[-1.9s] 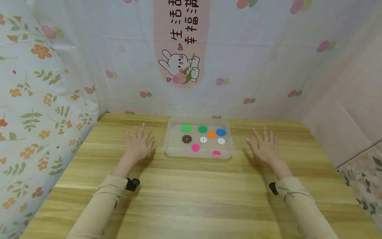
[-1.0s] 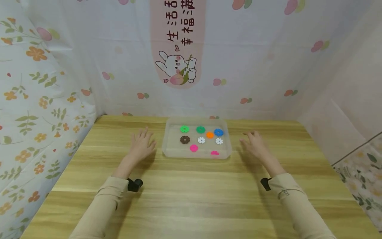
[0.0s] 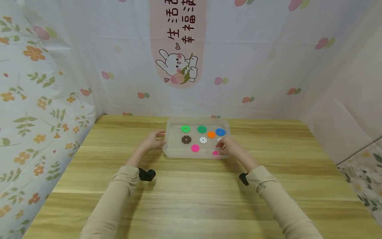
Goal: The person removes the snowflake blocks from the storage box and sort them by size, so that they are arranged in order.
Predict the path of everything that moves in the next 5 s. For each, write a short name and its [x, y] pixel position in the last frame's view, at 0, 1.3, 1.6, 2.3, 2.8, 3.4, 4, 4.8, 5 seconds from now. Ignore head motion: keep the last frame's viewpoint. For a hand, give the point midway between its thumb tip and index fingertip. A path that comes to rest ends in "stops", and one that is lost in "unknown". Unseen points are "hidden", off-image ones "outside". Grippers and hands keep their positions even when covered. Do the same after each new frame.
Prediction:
pink snowflake block: [216, 153] [215, 151] [214, 147] [186, 154] [167, 168] [163, 173] stops
right hand: [220, 151] [219, 152] [217, 146] [190, 154] [169, 167] [166, 173] [169, 170] [189, 148] [194, 146]

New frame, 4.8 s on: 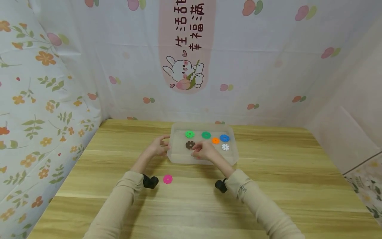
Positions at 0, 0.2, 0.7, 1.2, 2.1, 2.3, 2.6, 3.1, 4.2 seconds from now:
pink snowflake block: [200, 154] [200, 154] [199, 154] [199, 154] [197, 152] [196, 153] [191, 154] [181, 169] [179, 180]
right hand: [193, 153] [198, 151] [201, 156] [200, 156] [199, 153] [198, 153] [193, 155] [184, 170] [182, 181]

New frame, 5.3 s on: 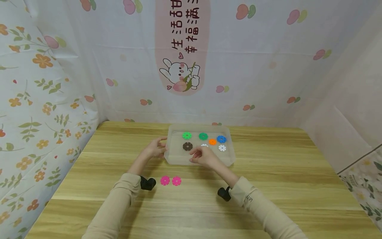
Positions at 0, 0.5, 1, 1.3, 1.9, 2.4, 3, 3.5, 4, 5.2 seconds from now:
white snowflake block: [223, 148] [223, 148] [223, 148] [220, 148] [219, 152] [216, 153] [217, 154] [214, 154] [205, 154] [187, 181]
right hand: [192, 159] [207, 152] [221, 147] [221, 147] [221, 152] [218, 154] [219, 154] [217, 154] [208, 155] [191, 181]

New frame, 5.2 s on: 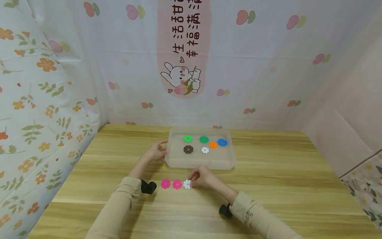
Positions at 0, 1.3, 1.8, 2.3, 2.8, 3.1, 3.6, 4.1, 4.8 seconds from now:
white snowflake block: [205, 150] [205, 150] [205, 150] [205, 151] [205, 153] [204, 154] [204, 155] [202, 161] [200, 184]
right hand: [192, 184] [206, 152] [206, 151] [206, 152] [207, 153] [207, 154] [207, 155] [205, 162] [204, 185]

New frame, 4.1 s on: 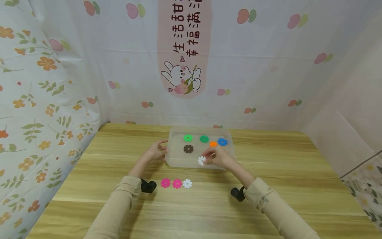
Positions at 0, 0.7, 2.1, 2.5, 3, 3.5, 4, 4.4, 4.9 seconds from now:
white snowflake block: [202, 161] [199, 184] stops
right hand: [205, 162] [203, 185] [204, 180] [206, 166] [210, 154] [212, 141] [215, 144] [216, 146] [215, 149]

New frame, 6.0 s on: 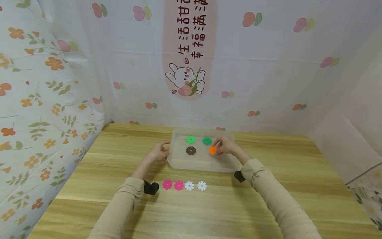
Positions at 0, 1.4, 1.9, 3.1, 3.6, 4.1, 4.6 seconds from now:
orange snowflake block: [213, 151] [214, 164] [214, 180] [212, 187] stops
right hand: [216, 151] [218, 165] [217, 179] [218, 183] [218, 165] [220, 148] [225, 143]

